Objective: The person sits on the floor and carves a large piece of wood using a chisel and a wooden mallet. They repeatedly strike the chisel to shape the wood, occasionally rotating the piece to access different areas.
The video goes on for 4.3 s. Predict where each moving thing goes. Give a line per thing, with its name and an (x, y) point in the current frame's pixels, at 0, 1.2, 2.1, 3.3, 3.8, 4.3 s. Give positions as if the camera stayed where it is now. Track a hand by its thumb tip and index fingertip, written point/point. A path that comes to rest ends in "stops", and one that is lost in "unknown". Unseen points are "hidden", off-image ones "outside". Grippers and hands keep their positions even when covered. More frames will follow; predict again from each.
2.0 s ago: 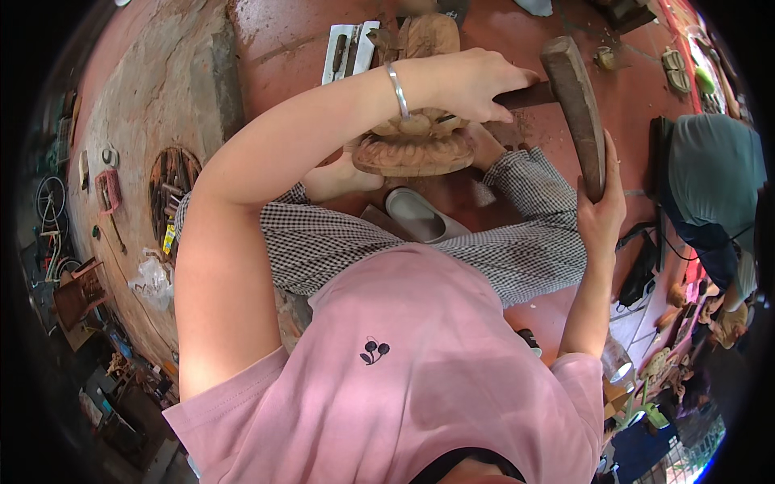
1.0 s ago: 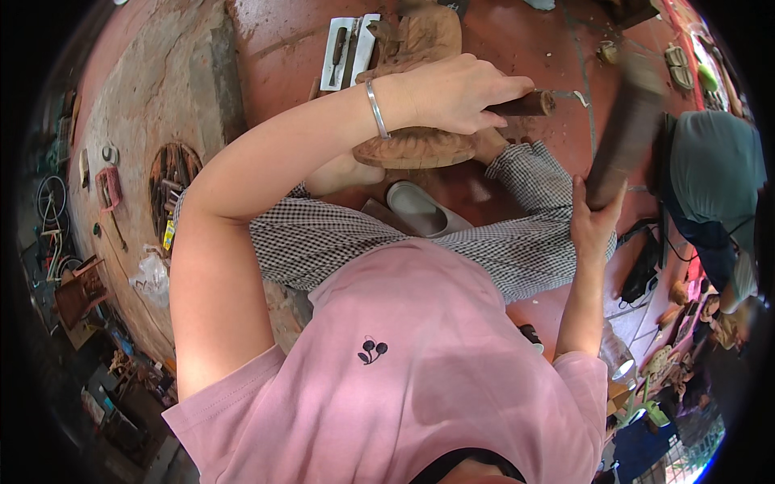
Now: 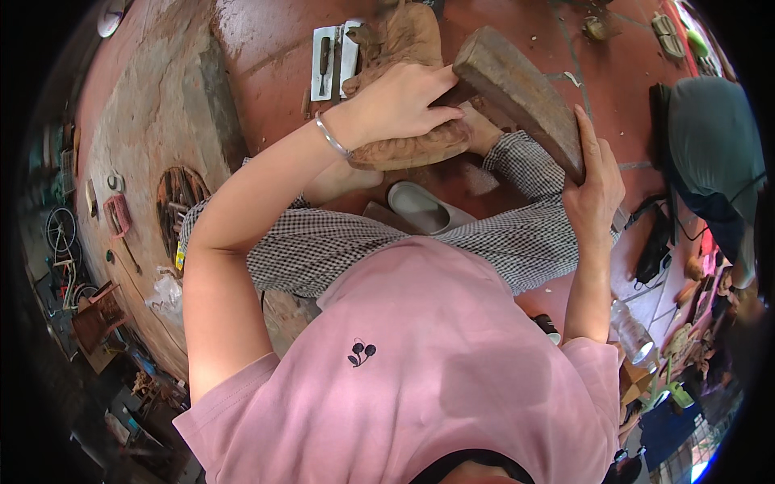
long wooden mallet: (530, 103) (582, 88) (564, 56) (555, 47) (534, 47) (503, 71)
narrow chisel with brown wooden handle: (453, 94) (380, 55) (380, 46) (390, 54) (414, 56) (439, 93)
left hand: (458, 117)/(459, 83) (402, 73)/(392, 51) (398, 64)/(390, 43) (415, 75)/(407, 55) (431, 82)/(424, 57) (440, 100)/(433, 87)
right hand: (579, 163)/(583, 112) (564, 106)/(583, 37) (580, 86)/outside (564, 71)/outside (599, 109)/(586, 23) (574, 134)/(572, 64)

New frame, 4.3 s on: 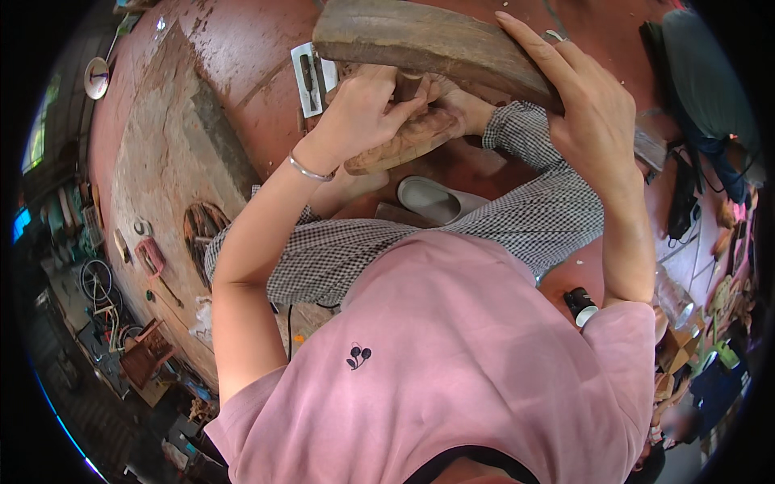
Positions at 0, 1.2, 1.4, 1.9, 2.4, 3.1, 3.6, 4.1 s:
long wooden mallet: (448, 48) (522, 59) (514, 63) (569, 80) (547, 72) (577, 82) (575, 85) (573, 87)
narrow chisel with brown wooden handle: (406, 87) (389, 63) (392, 64) (391, 54) (374, 54) (375, 67) (361, 60) (377, 65)
left hand: (409, 93)/(398, 83) (411, 86)/(399, 61) (412, 87)/(400, 61) (412, 85)/(398, 60) (402, 80)/(389, 57) (404, 89)/(396, 70) (382, 81)/(378, 62) (399, 88)/(393, 70)
right hand: (546, 93)/(516, 17) (567, 102)/(557, 25) (570, 105)/(558, 24) (551, 80)/(593, 30) (536, 98)/(559, 21) (551, 103)/(561, 24) (556, 99)/(574, 30) (558, 102)/(567, 28)

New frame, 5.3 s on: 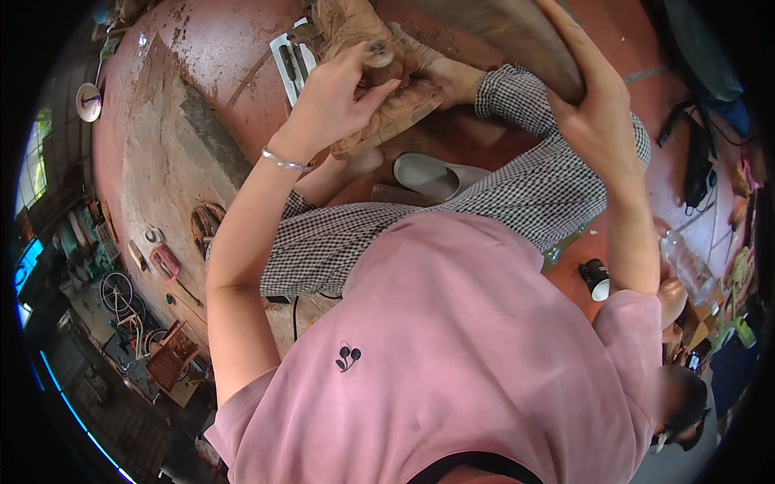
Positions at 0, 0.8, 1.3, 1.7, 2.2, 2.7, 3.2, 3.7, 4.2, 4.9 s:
long wooden mallet: (521, 39) (499, 92) (478, 91) (497, 82) (508, 62) (512, 61) (498, 85) (476, 93) (472, 96) (476, 103)
narrow chisel with brown wooden handle: (377, 68) (183, 196) (193, 208) (202, 217) (213, 228) (213, 228) hidden hidden hidden hidden
left hand: (390, 76)/(380, 48) (188, 193)/(184, 191) (220, 175)/(214, 171) (231, 198)/(222, 197) (238, 227)/(238, 233) (233, 225)/(229, 234) (330, 115)/(327, 111) (336, 110)/(330, 102) (326, 115)/(318, 110) (325, 124)/(317, 119)
right hand: (551, 77)/(540, 11) (483, 80)/(492, 74) (463, 86)/(484, 67) (478, 79)/(491, 56) (488, 65)/(500, 41) (493, 65)/(503, 39) (488, 89)/(503, 59) (464, 100)/(490, 66) (457, 100)/(483, 67) (463, 107)/(484, 72)

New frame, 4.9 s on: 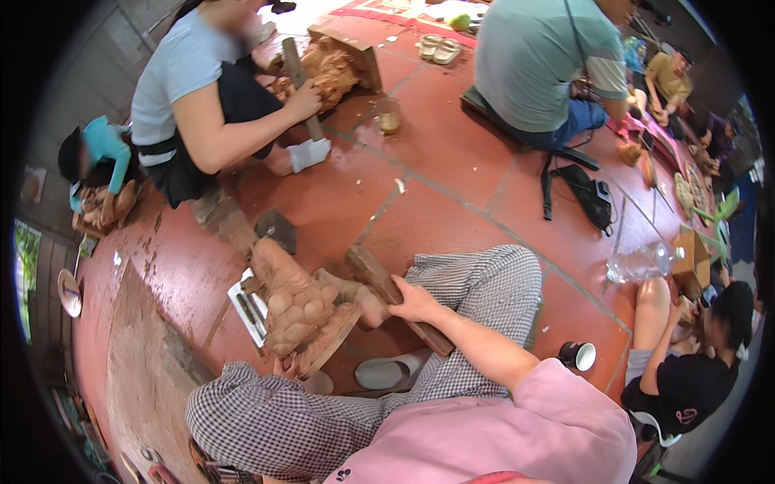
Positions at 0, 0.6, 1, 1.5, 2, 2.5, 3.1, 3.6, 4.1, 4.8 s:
long wooden mallet: (400, 300) (398, 299) (397, 301) (395, 300) (396, 301) (398, 300) (402, 295) (417, 288) (410, 288) (410, 293)
wide chisel with long dark handle: (246, 310) (246, 310) (246, 310) (246, 310) (246, 310) (246, 310) (246, 310) (246, 310) (246, 310) (271, 284)
left hand: (294, 361)/(286, 358) (292, 355)/(284, 352) (292, 357)/(284, 354) (290, 351)/(282, 347) (289, 353)/(281, 348) (292, 352)/(284, 347) (299, 359)/(290, 352) (293, 343)/(290, 341) (256, 321)/(259, 323) (288, 298)/(282, 296)
right hand: (391, 309)/(395, 273) (388, 310)/(393, 274) (388, 310)/(393, 275) (387, 312)/(391, 276) (385, 312)/(390, 276) (389, 311)/(394, 278) (398, 303)/(398, 275) (412, 297)/(412, 269) (407, 300)/(409, 273) (401, 301)/(405, 273)

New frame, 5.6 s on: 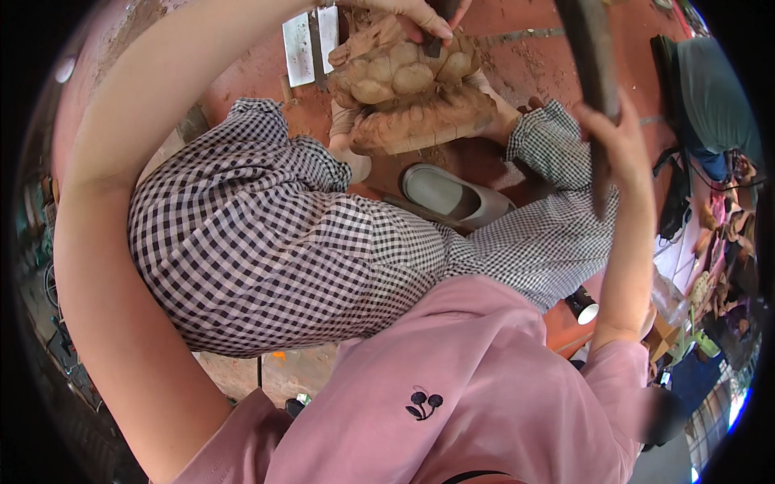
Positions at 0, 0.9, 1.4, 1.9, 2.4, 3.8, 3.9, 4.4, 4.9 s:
long wooden mallet: (597, 85) (646, 41) (648, 46) (658, 54) (647, 77) (627, 56) (631, 48) (637, 17) (628, 22)
wide chisel with long dark handle: (436, 17) (462, 11) (470, 10) (479, 11) (497, 12) outside stops
left hand: (448, 36)/(445, 25) (456, 43)/(453, 30) (453, 47)/(438, 24) (455, 52)/(440, 16) (456, 54)/(454, 25) (451, 41)/(424, 15) (449, 43)/(423, 16) (449, 38)/(426, 1) (441, 49)/(397, 17)
right hand: (579, 110)/(581, 85) (637, 68)/(641, 31) (635, 82)/(642, 46) (638, 96)/(648, 61) (626, 117)/(642, 84) (606, 116)/(623, 89) (610, 109)/(626, 82) (635, 65)/(641, 27) (635, 69)/(638, 26)

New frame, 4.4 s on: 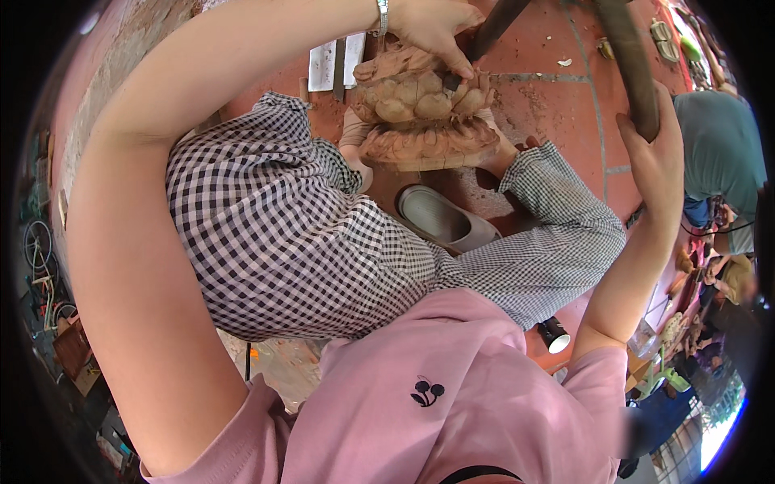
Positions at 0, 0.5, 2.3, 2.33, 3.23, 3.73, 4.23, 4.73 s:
long wooden mallet: (634, 73) (626, 77) (635, 117) (638, 119) (629, 117) (621, 123) (614, 127) (607, 133)
wide chisel with long dark handle: (489, 31) (490, 36) (512, 52) (515, 54) (524, 67) (526, 76) stops
left hand: (467, 72)/(451, 35) (458, 81)/(424, 45) (481, 87)/(478, 62) (480, 88)/(476, 62) (478, 89)/(482, 67) (476, 90)/(484, 70) (477, 99)/(487, 78) (478, 104)/(497, 85)
right hand: (625, 114)/(637, 81) (625, 118)/(635, 80) (608, 155)/(624, 131) (608, 155)/(623, 130) (610, 166)/(626, 143) (601, 173)/(619, 150) (592, 178)/(610, 155) (585, 183)/(603, 160)

